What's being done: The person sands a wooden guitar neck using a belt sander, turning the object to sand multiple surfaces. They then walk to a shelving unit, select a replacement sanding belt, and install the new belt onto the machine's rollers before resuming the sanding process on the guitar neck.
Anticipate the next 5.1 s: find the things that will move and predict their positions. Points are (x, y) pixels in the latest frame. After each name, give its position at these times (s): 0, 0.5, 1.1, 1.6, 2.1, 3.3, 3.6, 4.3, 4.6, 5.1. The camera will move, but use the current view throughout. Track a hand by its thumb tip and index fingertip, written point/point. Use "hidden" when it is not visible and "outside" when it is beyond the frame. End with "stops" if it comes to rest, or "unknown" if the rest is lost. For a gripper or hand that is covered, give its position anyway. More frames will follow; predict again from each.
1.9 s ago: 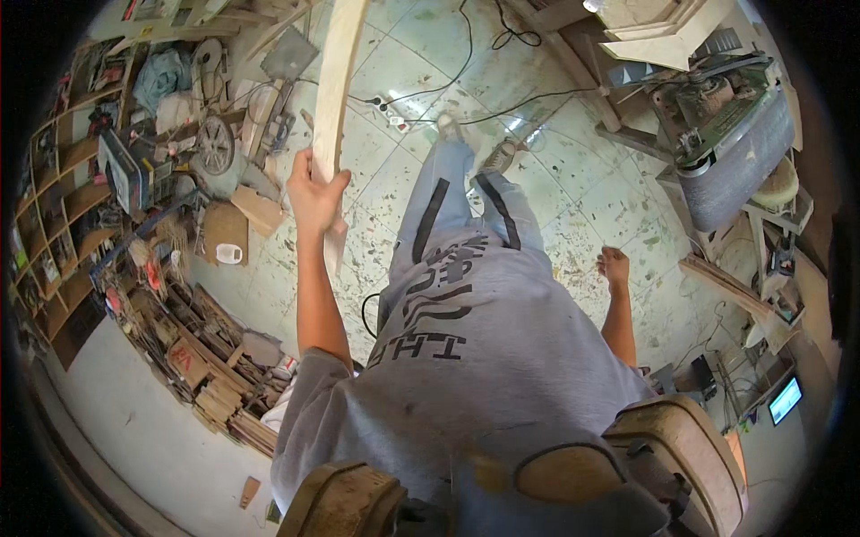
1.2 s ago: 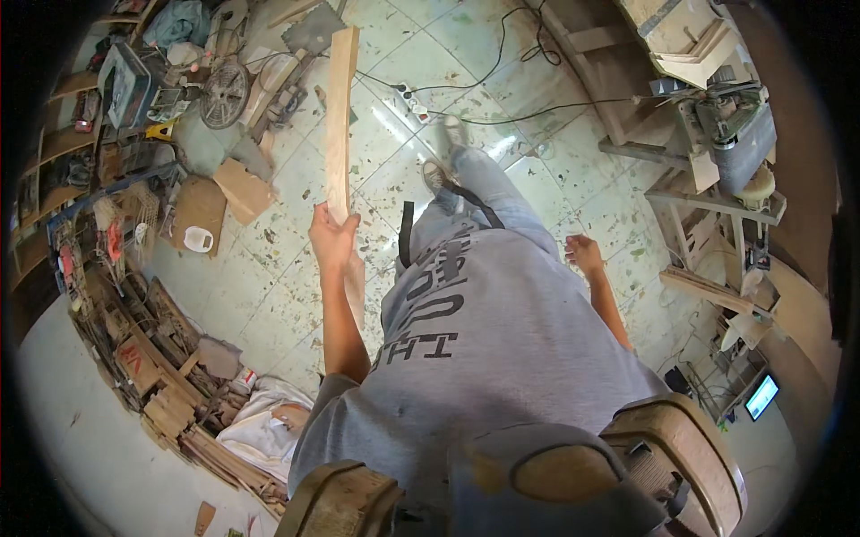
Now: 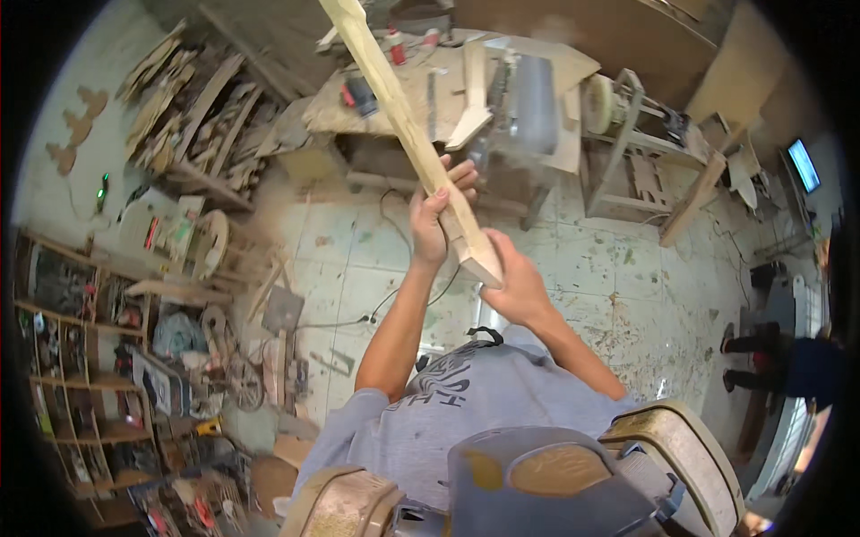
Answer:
wooden guitar neck with rounded back: (396, 107) (565, 135) (560, 120) (534, 101) (572, 93) (521, 101) (511, 109) (515, 109) (547, 103) (584, 97)
left hand: (441, 185)/(448, 158) (435, 88)/(465, 54) (480, 138)/(466, 116) (476, 135)/(462, 110) (549, 107)/(529, 86) (469, 154)/(450, 130) (448, 166)/(432, 141) (443, 174)/(427, 144) (500, 137)/(485, 111) (552, 114)/(534, 91)
right hand: (483, 286)/(487, 231) (662, 201)/(650, 160) (647, 120)/(638, 105) (599, 76)/(588, 63) (626, 58)/(611, 47) (573, 65)/(564, 52) (567, 71)/(559, 57) (569, 76)/(562, 63) (608, 74)/(599, 61) (637, 72)/(628, 60)

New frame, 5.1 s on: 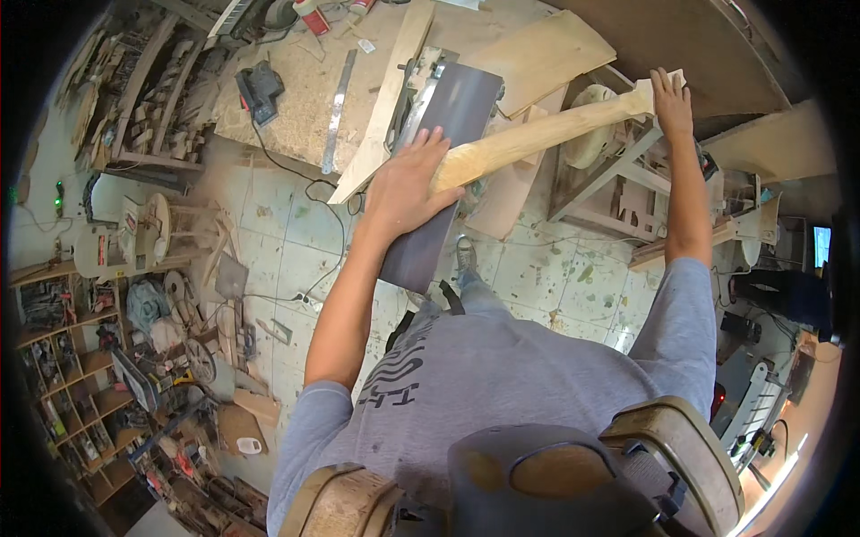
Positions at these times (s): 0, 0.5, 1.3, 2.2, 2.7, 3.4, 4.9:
wooden guitar neck with rounded back: (548, 132) (525, 126) (401, 155) (383, 173) (472, 160) (577, 160) (398, 144)
left hand: (459, 191)/(443, 141) (433, 195)/(417, 146) (291, 262)/(279, 221) (262, 240)/(262, 214) (341, 195)/(339, 154) (476, 171)/(470, 113) (276, 219)/(268, 181)
right hand: (661, 93)/(655, 71) (641, 80)/(630, 54) (524, 77)/(518, 53) (528, 112)/(524, 85) (625, 147)/(627, 122) (700, 183)/(700, 159) (537, 98)/(533, 69)

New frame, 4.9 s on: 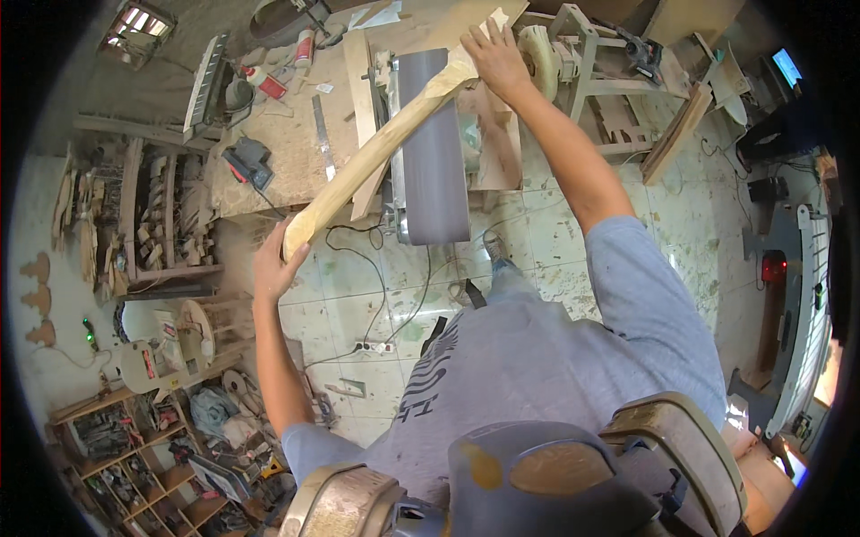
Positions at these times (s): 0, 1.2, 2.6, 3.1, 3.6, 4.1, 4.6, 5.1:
wooden guitar neck with rounded back: (390, 137) (381, 165) (330, 216) (324, 241) (315, 194) (362, 155) (293, 187) (347, 236)
left hand: (308, 245)/(289, 218) (306, 279)/(288, 248) (390, 347)/(397, 321) (377, 335)/(384, 303) (351, 293)/(360, 235) (383, 312)/(416, 258) (263, 233)/(246, 195) (332, 290)/(313, 284)
right hand: (482, 55)/(466, 34) (477, 68)/(463, 50) (603, 189)/(612, 173) (589, 309)/(595, 300) (563, 289)/(563, 284) (393, 221)/(386, 169) (409, 214)/(355, 181) (417, 113)/(430, 98)

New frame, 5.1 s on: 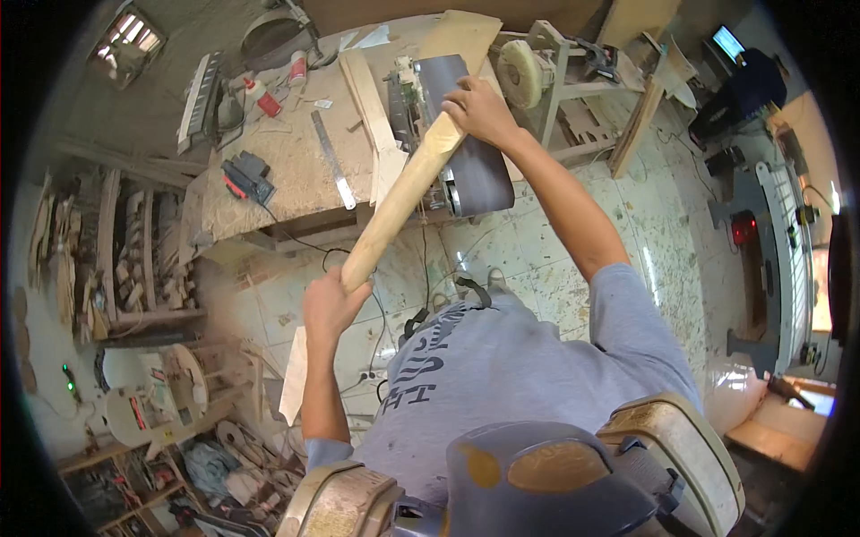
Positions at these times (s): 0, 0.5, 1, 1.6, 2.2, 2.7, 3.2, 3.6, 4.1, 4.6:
wooden guitar neck with rounded back: (383, 226) (402, 211) (439, 141) (441, 137) (408, 184) (398, 212) (388, 233) (404, 169) (457, 126) (462, 124)
left hand: (370, 284)/(343, 284) (388, 245)/(373, 241) (432, 149)/(403, 137) (428, 138)/(396, 133) (386, 201)/(376, 211) (385, 244)/(361, 241) (362, 256)/(358, 272) (369, 180)/(344, 168) (446, 110)/(418, 88) (459, 90)/(428, 75)
right hand: (443, 107)/(451, 96) (438, 70)/(444, 70) (481, 35)/(486, 29) (484, 31)/(487, 30) (452, 57)/(455, 55) (436, 77)/(441, 75) (424, 91)/(431, 84) (482, 66)/(485, 61) (552, 51)/(554, 48) (539, 36)/(549, 35)

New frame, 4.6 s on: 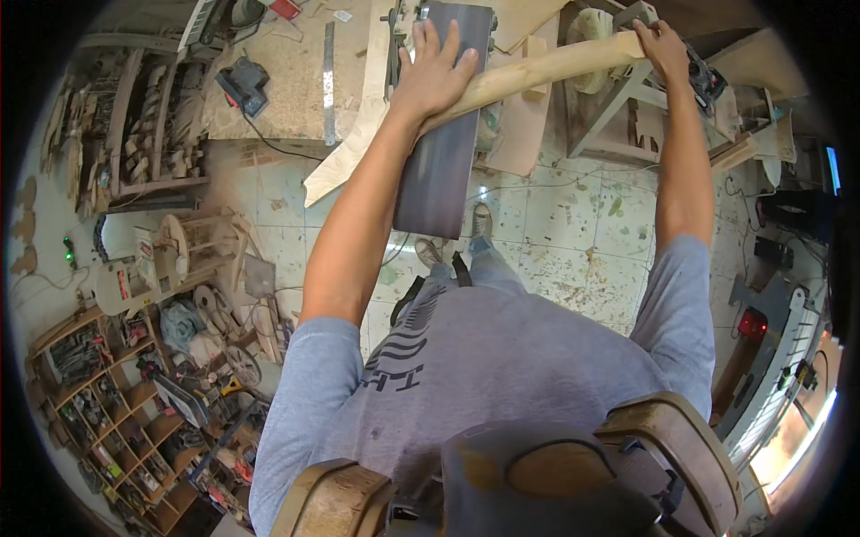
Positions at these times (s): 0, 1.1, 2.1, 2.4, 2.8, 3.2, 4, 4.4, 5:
wooden guitar neck with rounded back: (481, 89) (394, 117) (267, 272) (237, 312) (265, 245) (263, 173) (277, 224) stops
left hand: (475, 54)/(450, 22) (384, 104)/(357, 83) (324, 208)/(313, 162) (295, 227)/(291, 183) (303, 247)/(305, 221) (307, 141)/(292, 121) (274, 179)/(260, 170) (317, 335)/(301, 335) (314, 346)/(295, 340)
right hand: (636, 22)/(652, 27) (535, 3)/(556, 0) (447, 34)/(474, 27) (419, 62)/(443, 36) (630, 184)/(626, 182) (514, 313)/(514, 316) (492, 364)/(490, 363) (523, 333)/(520, 331) (515, 306)/(511, 303)

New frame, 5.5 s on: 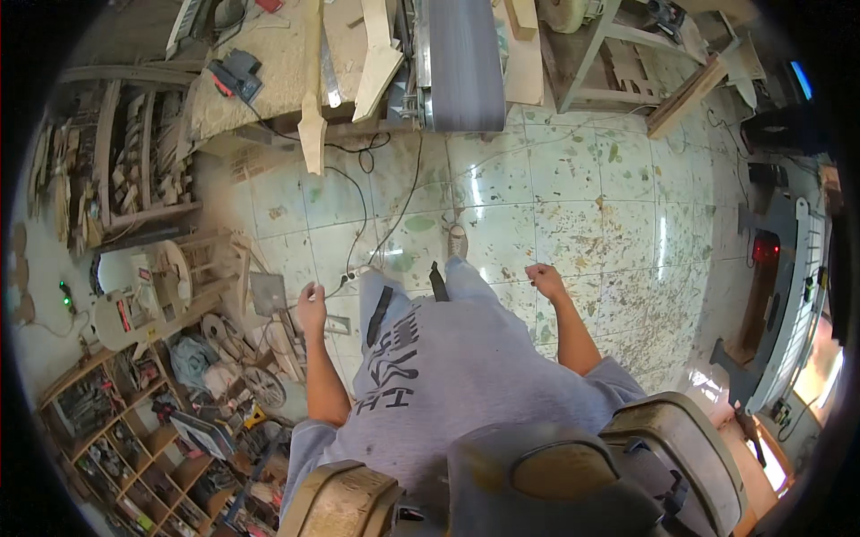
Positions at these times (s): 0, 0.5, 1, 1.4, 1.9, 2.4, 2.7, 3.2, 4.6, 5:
wooden guitar neck with rounded back: (312, 67) (312, 67) (311, 80) (313, 82) (314, 39) stops
gray-purple sanding belt: (464, 51) (464, 51) (464, 51) (458, 40) (458, 34) (463, 32) (463, 32) (465, 17) (582, 36) outside
left hand: (320, 287)/(312, 284) (353, 164)/(361, 168) (317, 119)/(326, 123) (305, 92)/(316, 98) outside outside outside outside outside unknown
right hand: (526, 269)/(526, 271) (512, 208)/(502, 212) (487, 139)/(472, 140) (487, 118)/(478, 126) (485, 121)/(476, 123) (550, 154)/(505, 121) (542, 154)/(499, 124) (517, 153)/(489, 132) (655, 199)/(617, 173) (704, 154)/(671, 114)

